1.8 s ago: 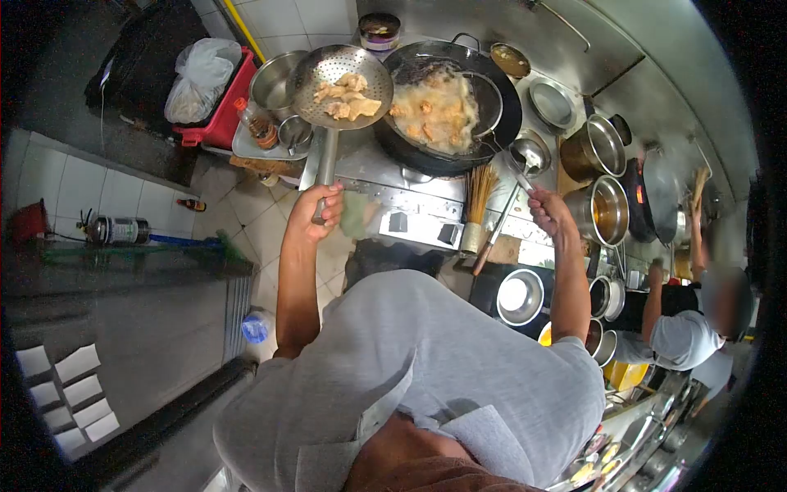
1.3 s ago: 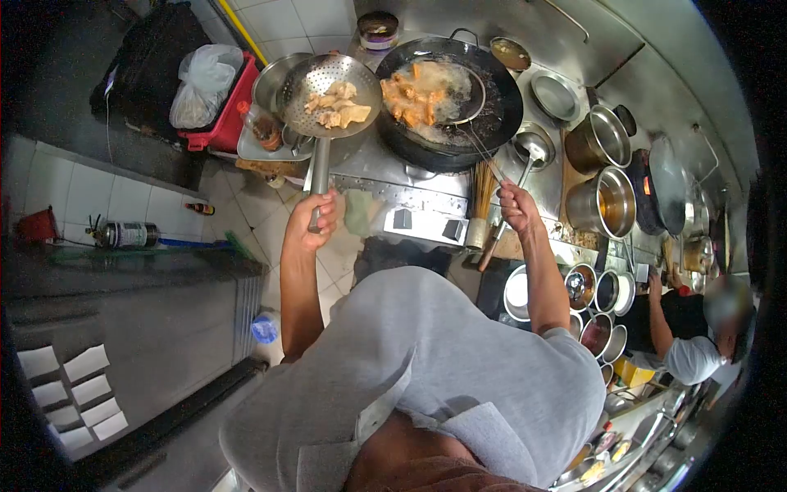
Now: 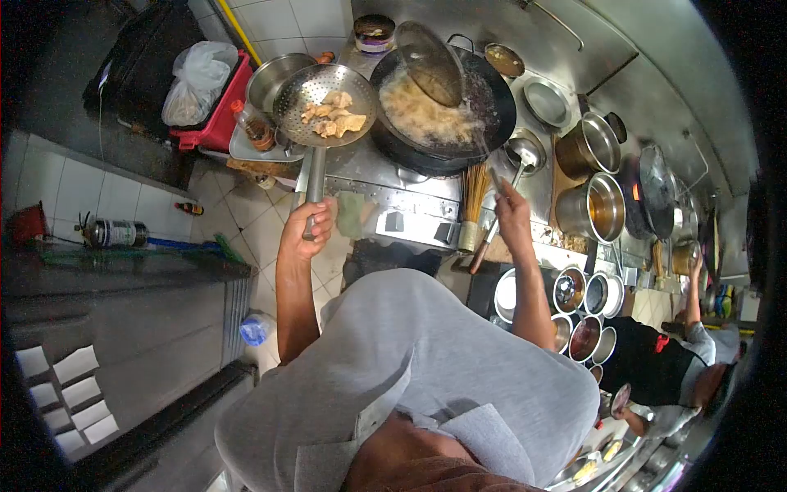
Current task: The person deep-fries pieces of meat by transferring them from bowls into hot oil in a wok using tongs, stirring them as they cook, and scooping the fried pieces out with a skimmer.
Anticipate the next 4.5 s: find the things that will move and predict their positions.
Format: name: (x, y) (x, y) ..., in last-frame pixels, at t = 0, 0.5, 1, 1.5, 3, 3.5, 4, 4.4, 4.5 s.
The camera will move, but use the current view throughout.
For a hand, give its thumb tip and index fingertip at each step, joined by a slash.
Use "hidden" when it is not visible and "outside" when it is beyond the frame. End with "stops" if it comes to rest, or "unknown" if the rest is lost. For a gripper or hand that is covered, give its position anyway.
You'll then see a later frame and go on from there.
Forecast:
wire mesh skimmer: (429, 64) (413, 80) (482, 84) (459, 101) (462, 93) (416, 71) (419, 82) stops
right hand: (496, 194)/(499, 180) (483, 194)/(483, 178) (519, 189)/(520, 179) (511, 190)/(509, 183) (523, 210)/(522, 195) (470, 187)/(474, 173) (488, 199)/(491, 182) stops

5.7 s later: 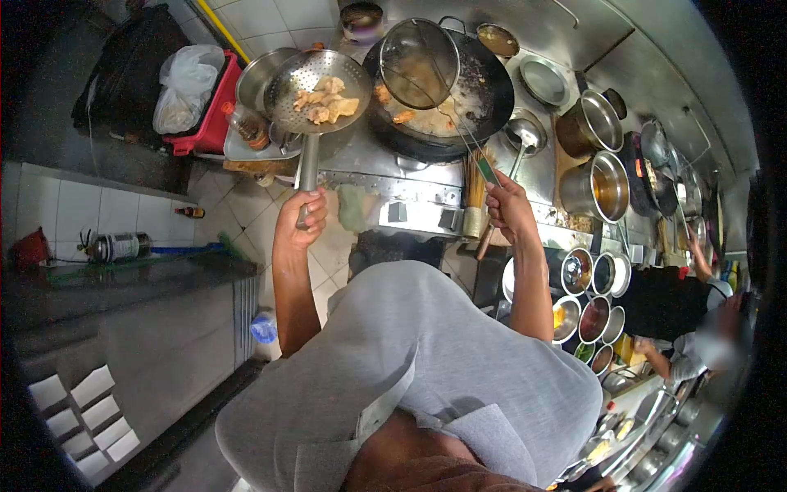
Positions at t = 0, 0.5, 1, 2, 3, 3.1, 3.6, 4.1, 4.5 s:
perforated steel ladle: (317, 91) (317, 92) (316, 88) (322, 94) (322, 94) (321, 94) (319, 95) (346, 102) (480, 269)
wire mesh skimmer: (419, 64) (416, 76) (416, 73) (433, 78) (409, 69) (405, 77) (430, 69) (431, 90) (431, 90)
bunch of pale meat pieces: (326, 101) (326, 102) (322, 99) (327, 105) (328, 103) (328, 102) (329, 99) (362, 101) (476, 247)
left hand: (313, 192)/(319, 191) (313, 192)/(319, 191) (312, 186)/(320, 184) (320, 191)/(324, 190) (319, 193)/(325, 191) (319, 193)/(325, 192) (319, 200)/(325, 199) (306, 215)/(314, 213) (348, 298)/(361, 300)
right hand: (491, 186)/(488, 168) (473, 179)/(469, 170) (473, 180)/(472, 172) (479, 188)/(476, 180) (483, 203)/(487, 184) (483, 203)/(485, 184) (480, 188)/(480, 162) (434, 267)/(452, 251) (392, 354)/(400, 346)

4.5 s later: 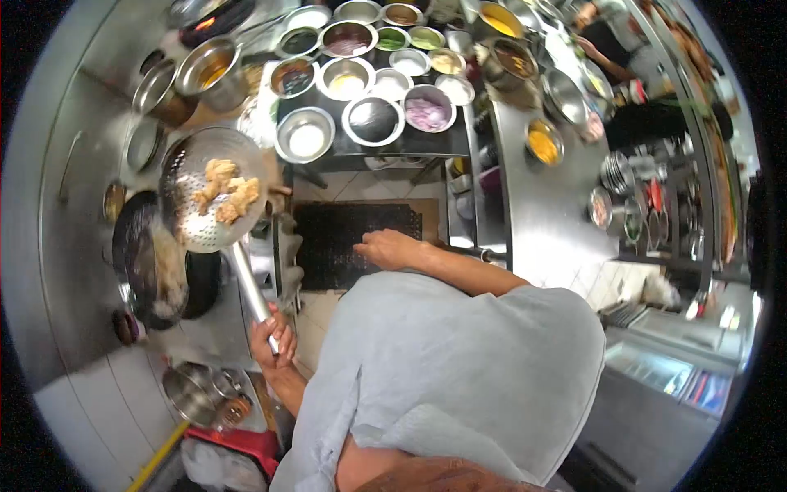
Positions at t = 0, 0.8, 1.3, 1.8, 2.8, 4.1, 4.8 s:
perforated steel ladle: (215, 188) (584, 58) (566, 41) (213, 176) (165, 366) stops
wire mesh skimmer: (145, 252) (145, 252) (145, 252) (145, 252) (130, 223) (136, 236) (157, 251)
bunch of pale meat pieces: (226, 192) (551, 68) (568, 101) (568, 101) hidden hidden hidden
batch of golden battered meat: (167, 268) (167, 268) (167, 268) (167, 268) (167, 268) (150, 285) (142, 289)
left hand: (272, 314)/(275, 300) (556, 113)/(549, 111) (537, 120)/(528, 114) (311, 301)/(302, 296) (244, 353)/(244, 353) (237, 356)/(237, 355) (237, 358)/(237, 357)
right hand: (372, 253)/(362, 246) (497, 213)/(493, 198) (491, 209)/(484, 199) (407, 225)/(395, 219) (187, 179)/(182, 182) (183, 183)/(183, 186) (193, 191)/(192, 197)

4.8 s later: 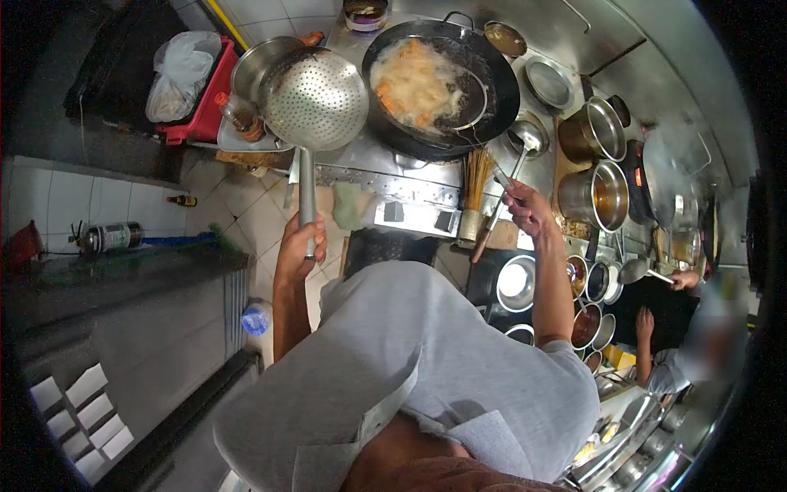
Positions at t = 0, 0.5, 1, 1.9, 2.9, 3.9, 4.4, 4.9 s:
perforated steel ladle: (315, 100) (316, 97) (316, 98) (317, 106) (319, 114) (311, 119) (312, 118) (317, 114)
wire mesh skimmer: (451, 98) (455, 99) (462, 93) (437, 82) (360, 70) (461, 69) (450, 68) (457, 79)
small bunch of golden fried meat: hidden hidden hidden (404, 99) (326, 112) (320, 123) (321, 123) (326, 119)
right hand: (511, 188)/(505, 182) (514, 199)/(507, 193) (517, 203)/(511, 195) (532, 196)/(528, 181) (462, 200)/(455, 186) (493, 165)/(491, 156) (495, 170)/(490, 161) (500, 179)/(493, 169)

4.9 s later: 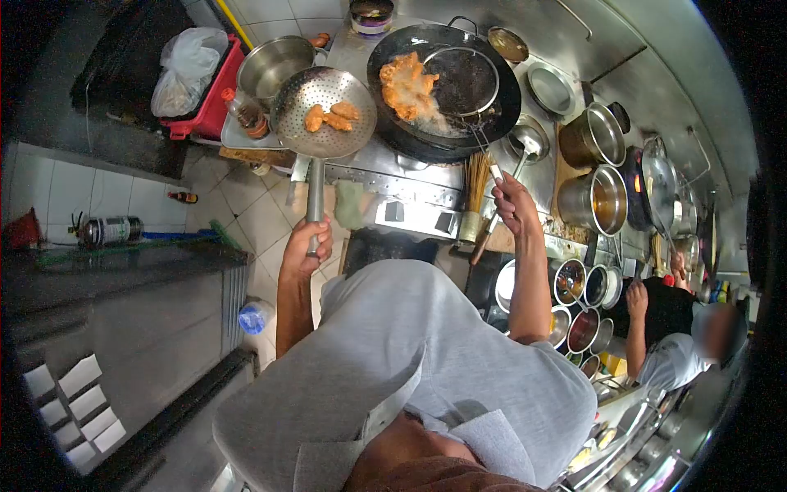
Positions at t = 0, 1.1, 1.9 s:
wire mesh skimmer: (460, 82) (466, 81) (422, 67)

